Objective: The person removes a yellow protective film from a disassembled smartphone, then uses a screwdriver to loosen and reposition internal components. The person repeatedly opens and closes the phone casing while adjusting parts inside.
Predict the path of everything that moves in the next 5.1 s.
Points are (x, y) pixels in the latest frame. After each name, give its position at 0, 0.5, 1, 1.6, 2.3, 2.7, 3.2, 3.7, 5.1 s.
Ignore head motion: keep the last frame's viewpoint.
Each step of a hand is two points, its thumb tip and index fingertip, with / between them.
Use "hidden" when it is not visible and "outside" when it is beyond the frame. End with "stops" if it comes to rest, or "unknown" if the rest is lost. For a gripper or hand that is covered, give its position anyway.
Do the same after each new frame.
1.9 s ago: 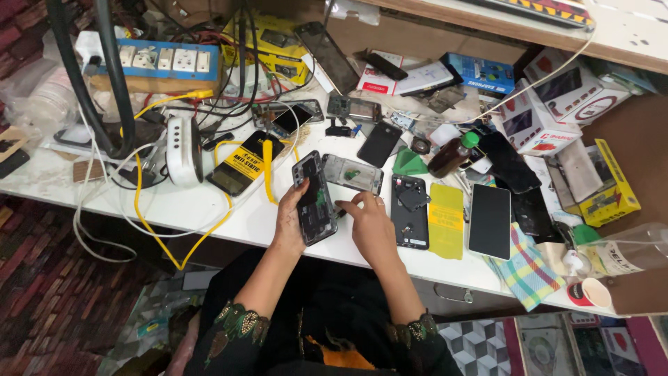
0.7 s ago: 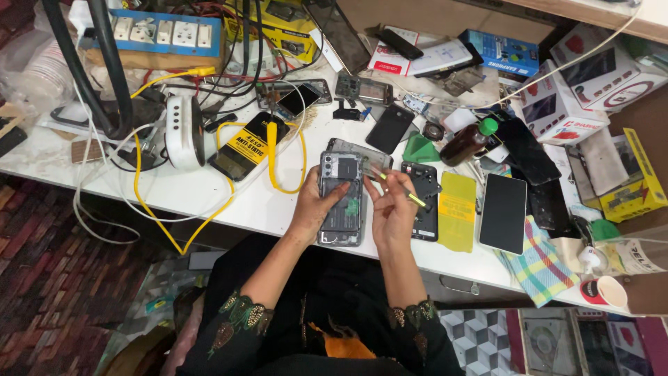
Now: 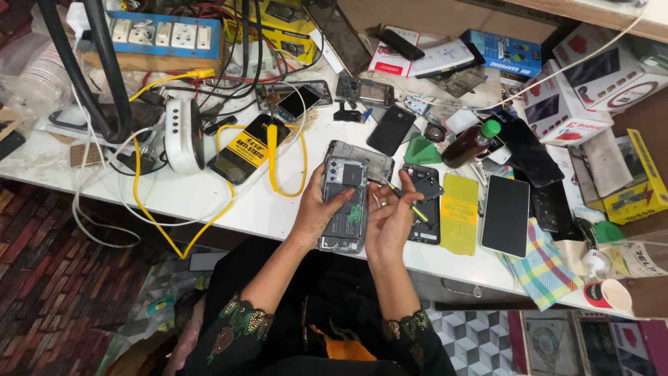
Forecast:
black and yellow-green screwdriver: (407, 204) (405, 213) stops
right hand: (421, 195)/(399, 173) (386, 193)/(385, 192) stops

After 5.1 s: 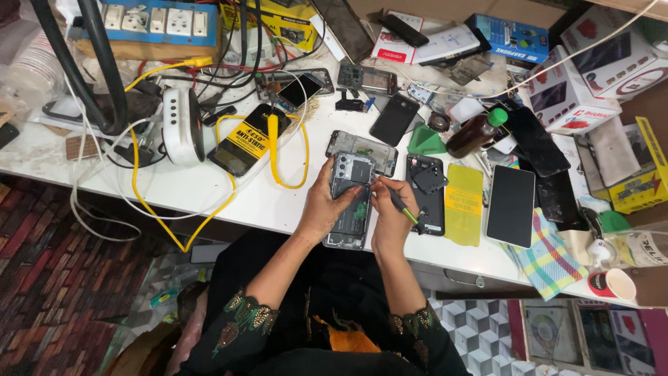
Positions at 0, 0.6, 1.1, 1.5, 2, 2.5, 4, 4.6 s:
opened smartphone with exposed internals: (349, 201) (350, 201) (349, 202) (349, 201) (349, 201) (347, 200) (340, 196) (328, 177)
black and yellow-green screwdriver: (403, 208) (405, 210) (408, 210) (404, 209) (402, 208) (401, 210) (385, 212) (397, 213)
left hand: (360, 191)/(337, 155) (360, 190)/(339, 154) (360, 191)/(340, 155) (360, 190)/(337, 155) (358, 189)/(337, 155) (356, 190)/(335, 155) (345, 177)/(333, 153) (309, 162)/(312, 153)

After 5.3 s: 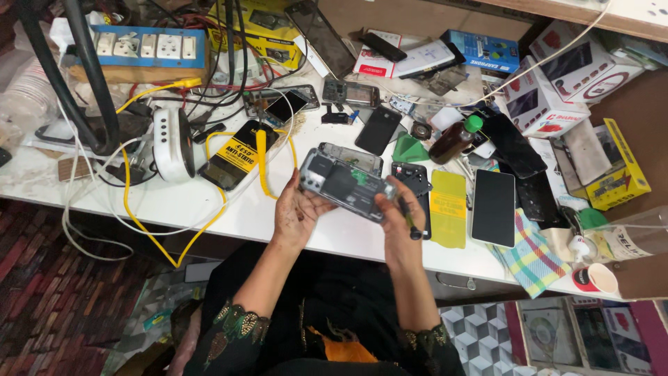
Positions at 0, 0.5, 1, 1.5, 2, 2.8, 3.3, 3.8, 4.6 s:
opened smartphone with exposed internals: (347, 186) (344, 179) (345, 182) (338, 171) (355, 182) (377, 191) stops
black and yellow-green screwdriver: (406, 214) (419, 216) (412, 237) (422, 225) (385, 224) (407, 226) stops
left hand: (293, 173)/(322, 170) (304, 175)/(319, 173) (307, 176)/(319, 173) (299, 175)/(315, 170) (315, 176)/(331, 172) (328, 187)/(333, 178) (325, 186)/(332, 176) (324, 194)/(333, 178) (329, 200)/(333, 177)
right hand: (381, 198)/(387, 181) (408, 186)/(409, 178) (410, 197)/(407, 212) (413, 192)/(406, 189) (361, 199)/(371, 188) (394, 199)/(396, 189) stops

